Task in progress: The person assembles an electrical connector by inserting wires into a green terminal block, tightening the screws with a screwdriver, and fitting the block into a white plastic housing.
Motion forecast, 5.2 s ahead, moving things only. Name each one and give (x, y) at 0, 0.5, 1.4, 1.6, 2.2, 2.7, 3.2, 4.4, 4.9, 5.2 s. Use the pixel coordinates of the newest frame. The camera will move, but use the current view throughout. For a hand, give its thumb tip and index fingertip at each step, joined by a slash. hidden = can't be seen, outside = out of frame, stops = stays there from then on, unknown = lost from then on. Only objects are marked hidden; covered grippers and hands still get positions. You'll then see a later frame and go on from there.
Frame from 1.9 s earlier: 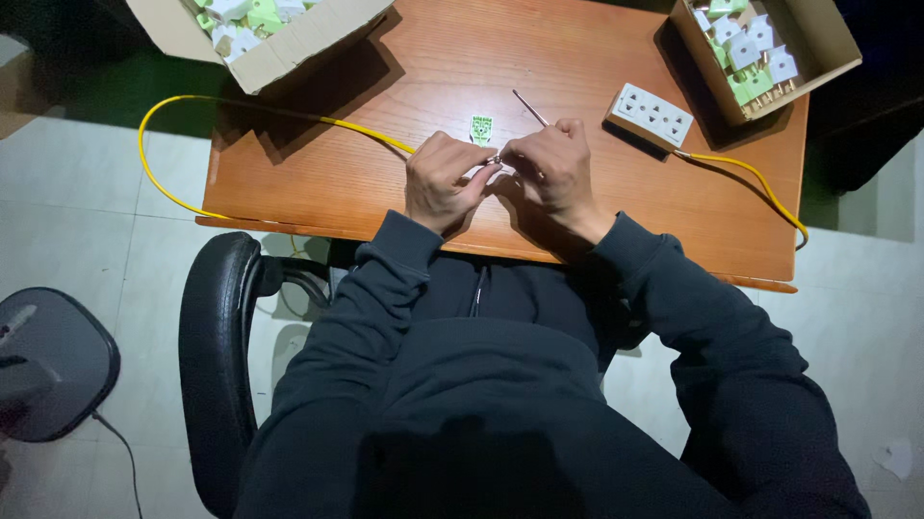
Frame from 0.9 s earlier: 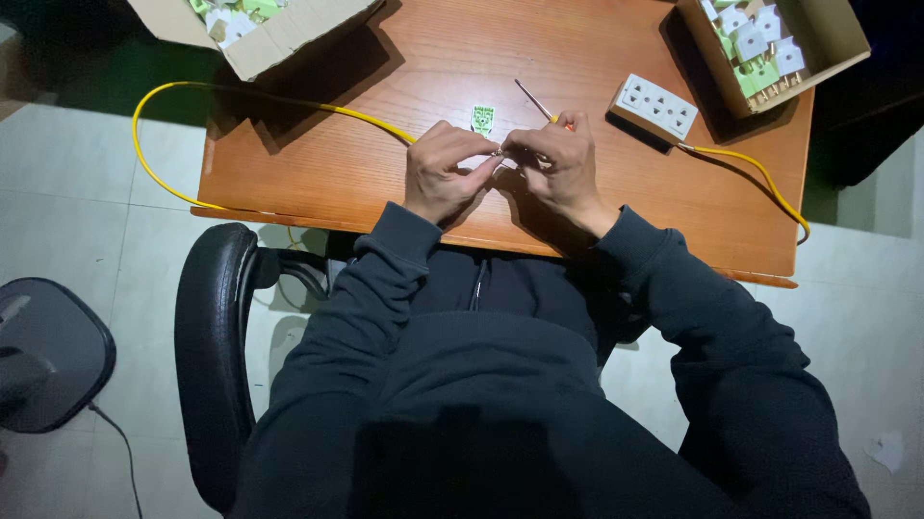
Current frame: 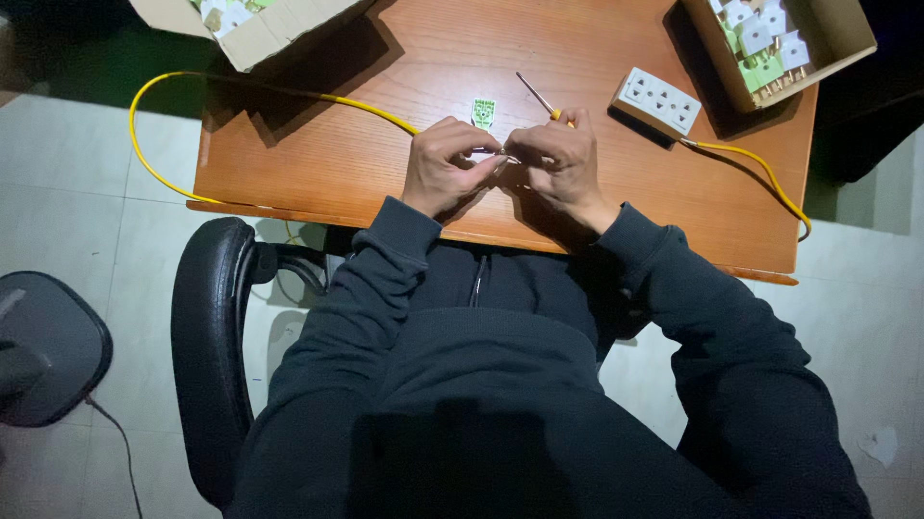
screwdriver with yellow and red handle: (554, 112) (554, 112) (573, 112) (554, 132) (540, 140) (532, 140) (529, 142) (538, 138) (530, 142) (527, 146)
right hand: (522, 148)/(512, 151) (516, 144)/(508, 148) (575, 105)/(572, 105) (551, 128)/(546, 126) (542, 137)/(533, 140) (535, 141)/(526, 144) (526, 146)/(521, 149) (528, 136)/(565, 133) (528, 144)/(541, 135) (525, 144)/(541, 131)

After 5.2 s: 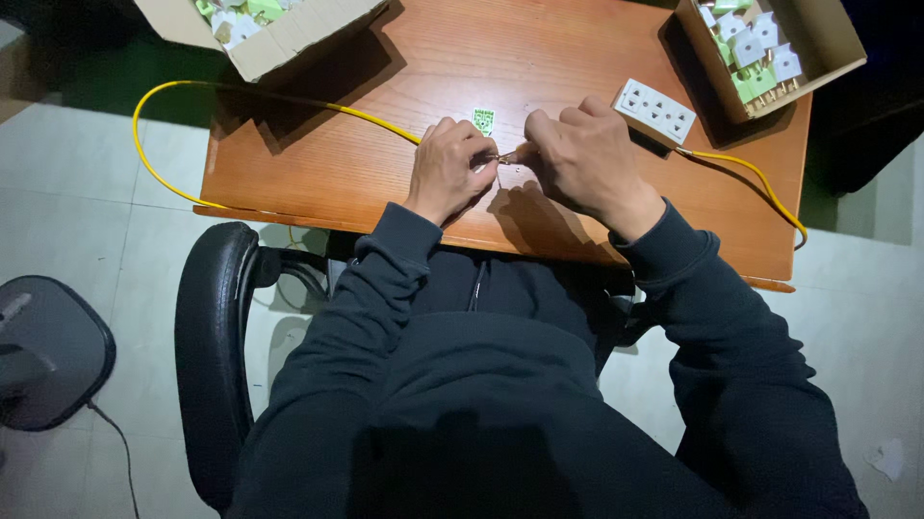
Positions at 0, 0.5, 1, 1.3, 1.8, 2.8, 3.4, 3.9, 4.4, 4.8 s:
left hand: (499, 156)/(490, 157) (498, 157)/(491, 159) (496, 155)/(489, 156) (493, 154)/(488, 155) (488, 155)/(485, 153) (486, 156)/(480, 150) (485, 153)/(480, 148) stops
right hand: (523, 152)/(539, 140) (530, 167)/(532, 159) (529, 167)/(540, 161) (542, 156)/(551, 153) (531, 165)/(553, 164) (528, 161)/(539, 158) (532, 160)/(538, 148) (521, 167)/(538, 167) (531, 160)/(544, 170) (528, 158)/(540, 164)

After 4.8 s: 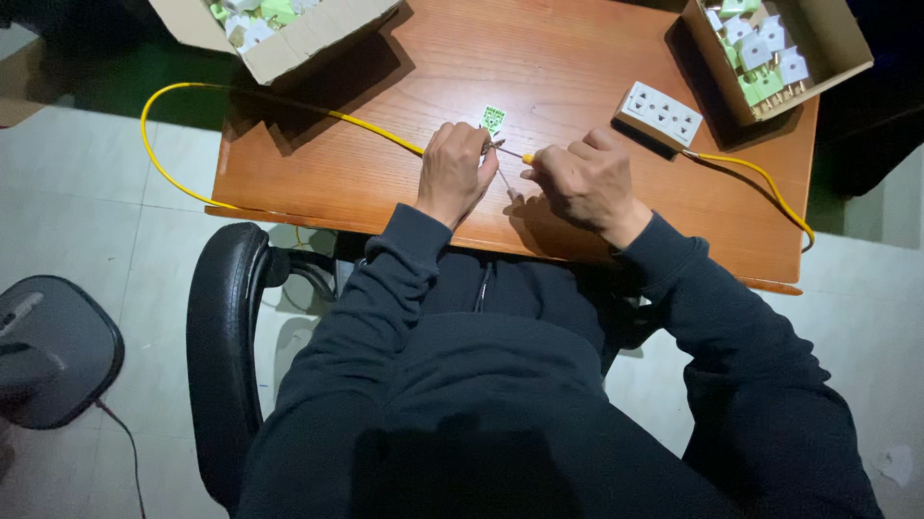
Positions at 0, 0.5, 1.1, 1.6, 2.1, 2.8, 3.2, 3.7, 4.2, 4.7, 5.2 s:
screwdriver with yellow and red handle: (528, 159) (557, 102) (550, 108) stops
green plug base half: (492, 120) (492, 120) (484, 141) (484, 146) (479, 144) (483, 152) (478, 147) (480, 145) (478, 142) (481, 146) (475, 149)
left hand: (489, 150)/(484, 148) (481, 134)/(479, 124) (479, 134)/(475, 130) (477, 145)/(475, 133) (478, 159)/(479, 129) (471, 147)/(475, 132) (463, 143)/(469, 139) (468, 148)/(473, 146) (475, 156)/(477, 138) (475, 158)/(473, 130) (475, 156)/(477, 143)
right hand: (535, 160)/(547, 166) (562, 111)/(575, 112) (492, 149)/(495, 133) (501, 129)/(495, 138) (503, 151)/(500, 154) (504, 146)/(500, 142) (498, 144)/(498, 143) (499, 146)/(497, 147) (498, 132)/(497, 143) (503, 134)/(499, 133) (493, 136)/(500, 143)

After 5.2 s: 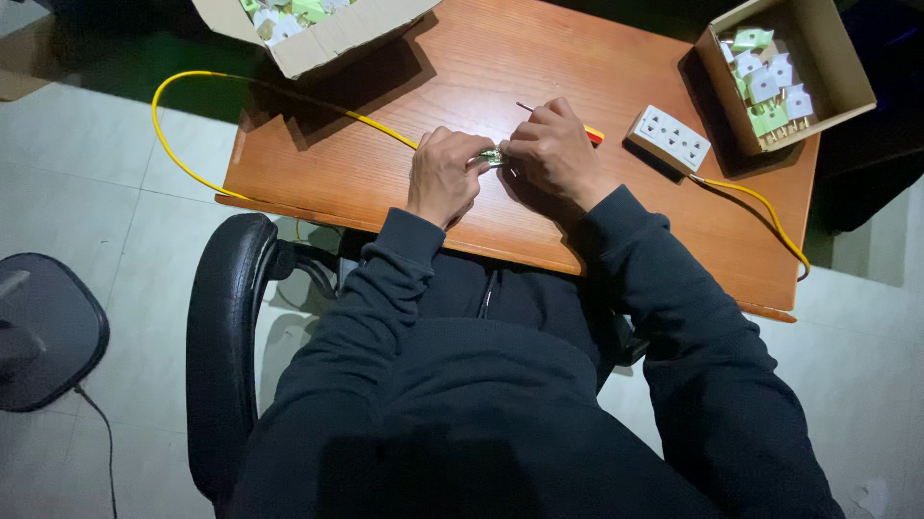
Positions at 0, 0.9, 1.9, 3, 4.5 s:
left hand: (489, 165)/(492, 152) (468, 162)/(483, 167) (477, 163)/(490, 168) (496, 175)/(494, 157) (492, 175)/(494, 141)
right hand: (509, 146)/(515, 154) (521, 156)/(510, 140) (511, 165)/(515, 163) (516, 160)/(519, 166) (539, 177)/(531, 148)

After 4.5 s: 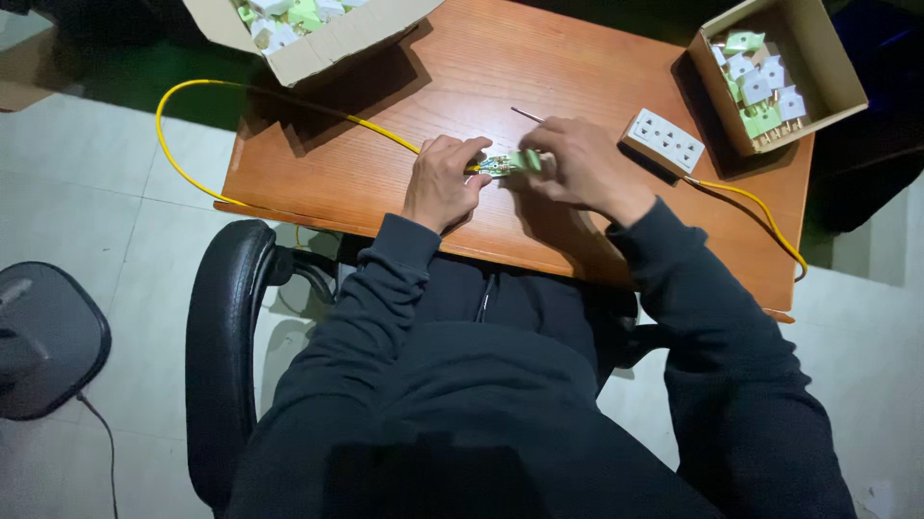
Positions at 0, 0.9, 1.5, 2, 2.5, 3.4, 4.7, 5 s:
green plug cover half: (530, 160) (498, 162) (502, 170) (498, 167) (485, 158) (502, 155) (491, 161) (485, 170)
left hand: (487, 181)/(488, 147) (487, 180)/(486, 150) (495, 185)/(487, 173) (500, 181)/(495, 151) (488, 164)/(489, 156) (495, 166)/(502, 155) (487, 161)/(495, 173) (484, 165)/(485, 185)
right hand: (533, 182)/(525, 154) (505, 177)/(499, 167) (499, 188)/(503, 162) (496, 185)/(497, 145) (485, 172)/(490, 155) (496, 171)/(504, 152) (496, 158)/(497, 161) (494, 170)/(491, 175)

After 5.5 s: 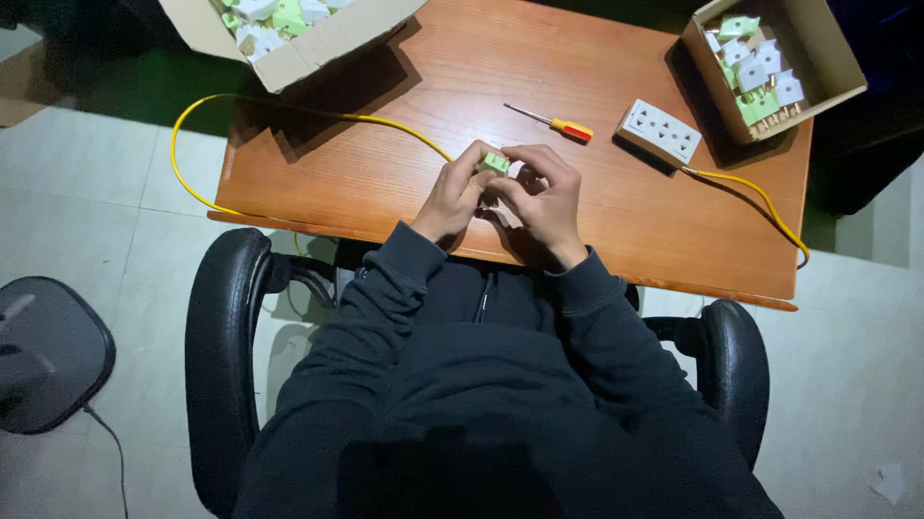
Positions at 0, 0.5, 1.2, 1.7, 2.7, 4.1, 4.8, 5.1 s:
screwdriver with yellow and red handle: (554, 124) (554, 124) (554, 124) (554, 124) (565, 154) (557, 161) stops
green plug base half: (494, 164) (482, 150) (493, 149) (496, 148) (491, 122) (497, 127) stops
green plug cover half: (497, 161) (484, 145) (495, 146) (496, 145) (493, 120) (502, 128) stops
left hand: (497, 169)/(502, 167) (488, 157)/(485, 142) (491, 153)/(490, 138) (497, 158)/(489, 148) (493, 132)/(491, 122) (501, 142)/(491, 130) (504, 147)/(493, 135) (504, 149)/(494, 137)
right hand: (489, 174)/(503, 146) (525, 186)/(521, 188) (502, 144)/(496, 144) (506, 142)/(502, 138) (596, 147)/(581, 145) (568, 169)/(570, 160) (557, 165)/(573, 166) (556, 165)/(575, 168)

